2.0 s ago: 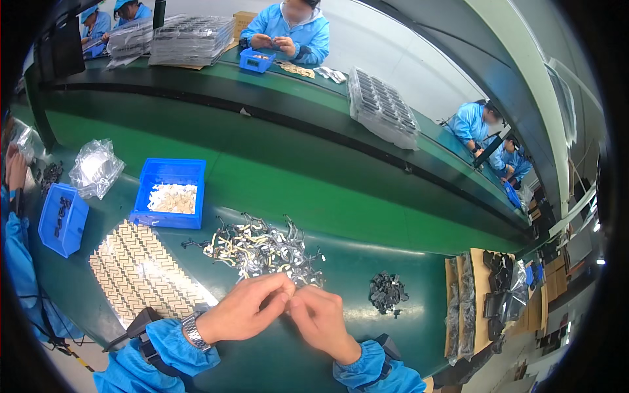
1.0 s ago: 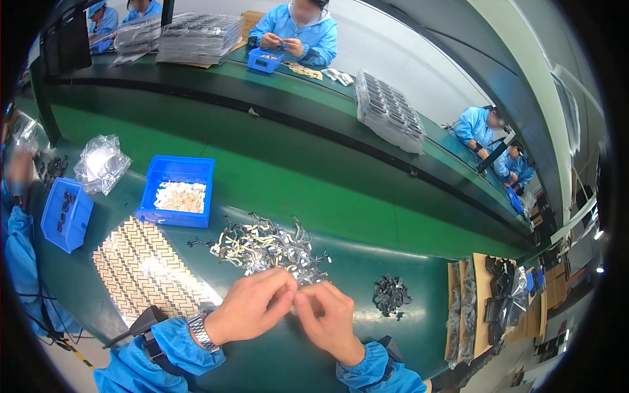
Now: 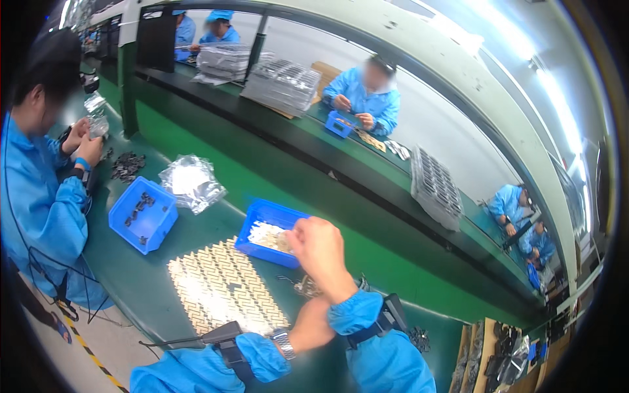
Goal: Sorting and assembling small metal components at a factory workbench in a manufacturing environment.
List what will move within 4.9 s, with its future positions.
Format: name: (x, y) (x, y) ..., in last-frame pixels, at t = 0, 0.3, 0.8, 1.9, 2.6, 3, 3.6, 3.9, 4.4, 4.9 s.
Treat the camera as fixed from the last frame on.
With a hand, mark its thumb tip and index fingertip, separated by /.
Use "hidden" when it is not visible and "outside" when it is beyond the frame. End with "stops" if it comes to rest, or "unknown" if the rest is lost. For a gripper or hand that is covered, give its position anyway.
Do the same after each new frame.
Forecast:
small flex cable with silver end: hidden hidden (354, 328) (353, 331) (343, 335) (336, 331) hidden hidden hidden (365, 302)
left hand: (347, 310)/(349, 301) (347, 305)/(347, 302) (342, 334)/(348, 332) (337, 337)/(344, 335) (340, 339)/(342, 334) (328, 331)/(327, 322) (291, 317)/(302, 305) (320, 327)/(330, 317) (329, 328)/(333, 321) (332, 321)/(330, 317)
right hand: (292, 230)/(297, 231) (373, 285)/(368, 291) (363, 336)/(350, 344) (352, 343)/(348, 343) (349, 338)/(356, 335) (342, 333)/(350, 330) (346, 333)/(350, 330) (343, 328)/(349, 326) (346, 334)/(351, 330) (359, 312)/(364, 309)

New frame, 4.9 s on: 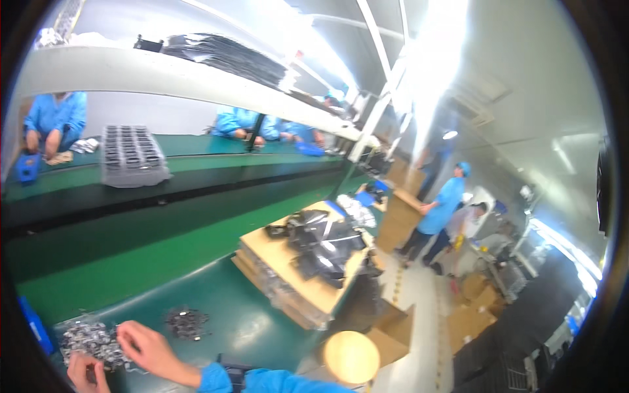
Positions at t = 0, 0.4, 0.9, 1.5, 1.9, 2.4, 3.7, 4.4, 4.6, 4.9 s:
small flex cable with silver end: (117, 328) (131, 337) (135, 339) (140, 339) (137, 340) (135, 341) (131, 350) (141, 368) stops
small black plastic part: hidden hidden hidden hidden hidden hidden (108, 366) (127, 374) (132, 376) (140, 379)
left hand: (103, 369)/(99, 366) (49, 314)/(46, 315) unknown
right hand: (123, 339)/(123, 334) (134, 342)/(137, 340) (133, 344)/(136, 343) (142, 345)/(146, 345) (139, 346)/(144, 347) (136, 349)/(140, 348) (134, 353)/(136, 350) (141, 371)/(140, 371) stops

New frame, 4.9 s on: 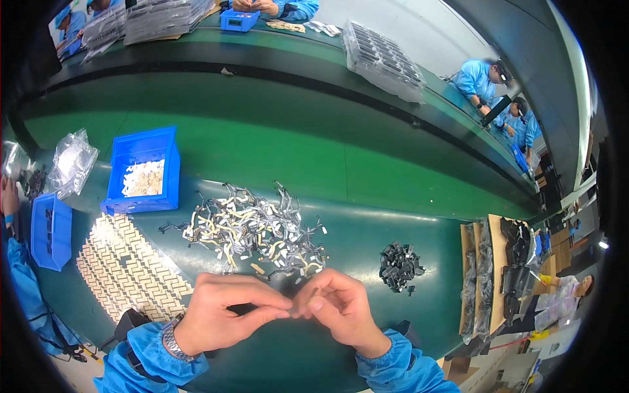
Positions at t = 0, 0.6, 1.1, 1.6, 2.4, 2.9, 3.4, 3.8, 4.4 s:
small flex cable with silver end: (311, 298) (296, 302) (291, 309) (291, 311) stops
small black plastic part: (292, 310) (283, 302) (284, 310) (284, 312) stops
left hand: (282, 313)/(285, 305) (274, 301)/(274, 290) (280, 308)/(272, 299) (279, 307)/(280, 302) stops
right hand: (307, 303)/(307, 301) (296, 308)/(306, 309) (293, 315)/(304, 313) (293, 318)/(307, 317) stops

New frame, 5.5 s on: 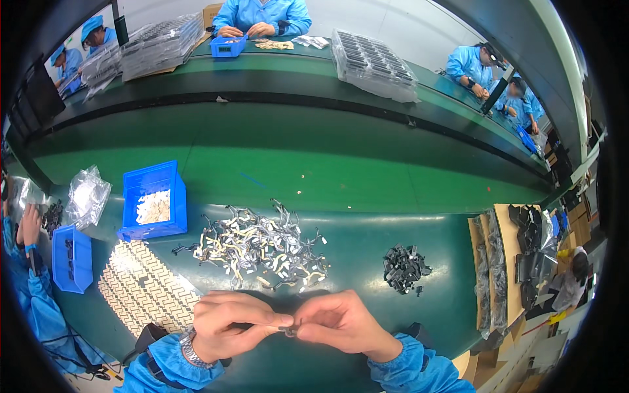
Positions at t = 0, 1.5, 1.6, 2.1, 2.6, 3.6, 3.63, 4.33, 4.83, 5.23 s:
small flex cable with silver end: (291, 329) hidden hidden (292, 312) (290, 310) hidden hidden hidden hidden hidden
small black plastic part: (289, 331) hidden hidden (288, 312) (288, 310) hidden hidden hidden hidden hidden
left hand: (282, 323)/(276, 316) (274, 328)/(288, 323) (272, 320)/(280, 314) (284, 312)/(279, 307) (286, 311)/(284, 309) (290, 300)/(288, 295) (293, 305)/(291, 299) (198, 331)/(188, 291) (206, 328)/(192, 284) unknown
right hand: (298, 332)/(291, 327) (299, 323)/(295, 330) (301, 315)/(289, 308) (290, 318)/(294, 304) (283, 320)/(292, 305) (422, 261)/(429, 249) (413, 261)/(419, 250) (254, 312)/(251, 302) (220, 308)/(213, 291) (228, 306)/(220, 289)

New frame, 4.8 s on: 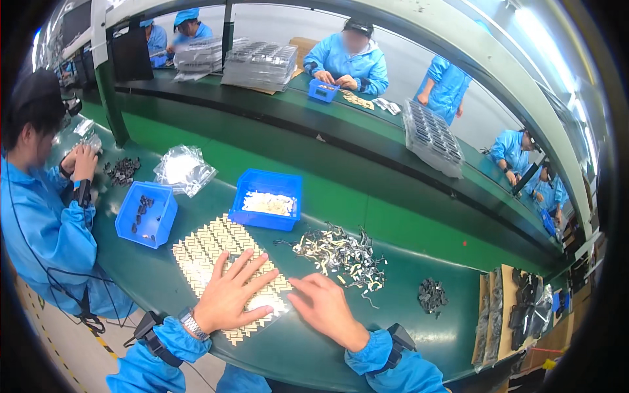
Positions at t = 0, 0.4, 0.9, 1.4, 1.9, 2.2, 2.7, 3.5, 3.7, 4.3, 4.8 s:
small flex cable with tan backing: hidden hidden hidden (272, 287) (275, 287) (269, 290) (274, 289) (361, 289) (360, 295) stops
right hand: (293, 296)/(292, 281) (300, 295)/(298, 281) (289, 305)/(294, 282) (271, 309)/(277, 277) (279, 293)/(279, 270) (276, 295)/(276, 273) (276, 295)/(279, 276) (362, 294)/(365, 288) (359, 301)/(363, 295) stops

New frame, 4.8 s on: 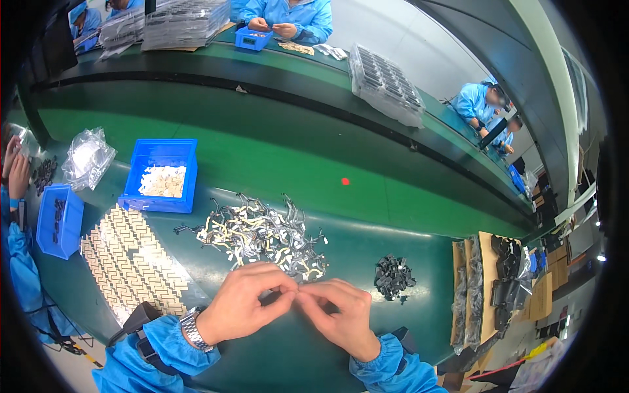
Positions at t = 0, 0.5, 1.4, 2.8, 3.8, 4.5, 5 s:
small flex cable with tan backing: (298, 289) (300, 289) (299, 289) (296, 284) (297, 266) (299, 287) (301, 296)
right hand: (301, 296)/(302, 287) (303, 293)/(304, 286) (303, 295)/(305, 287) (313, 282)/(317, 277) (322, 260)/(316, 275) (298, 297)/(293, 298) (301, 298)/(306, 290)

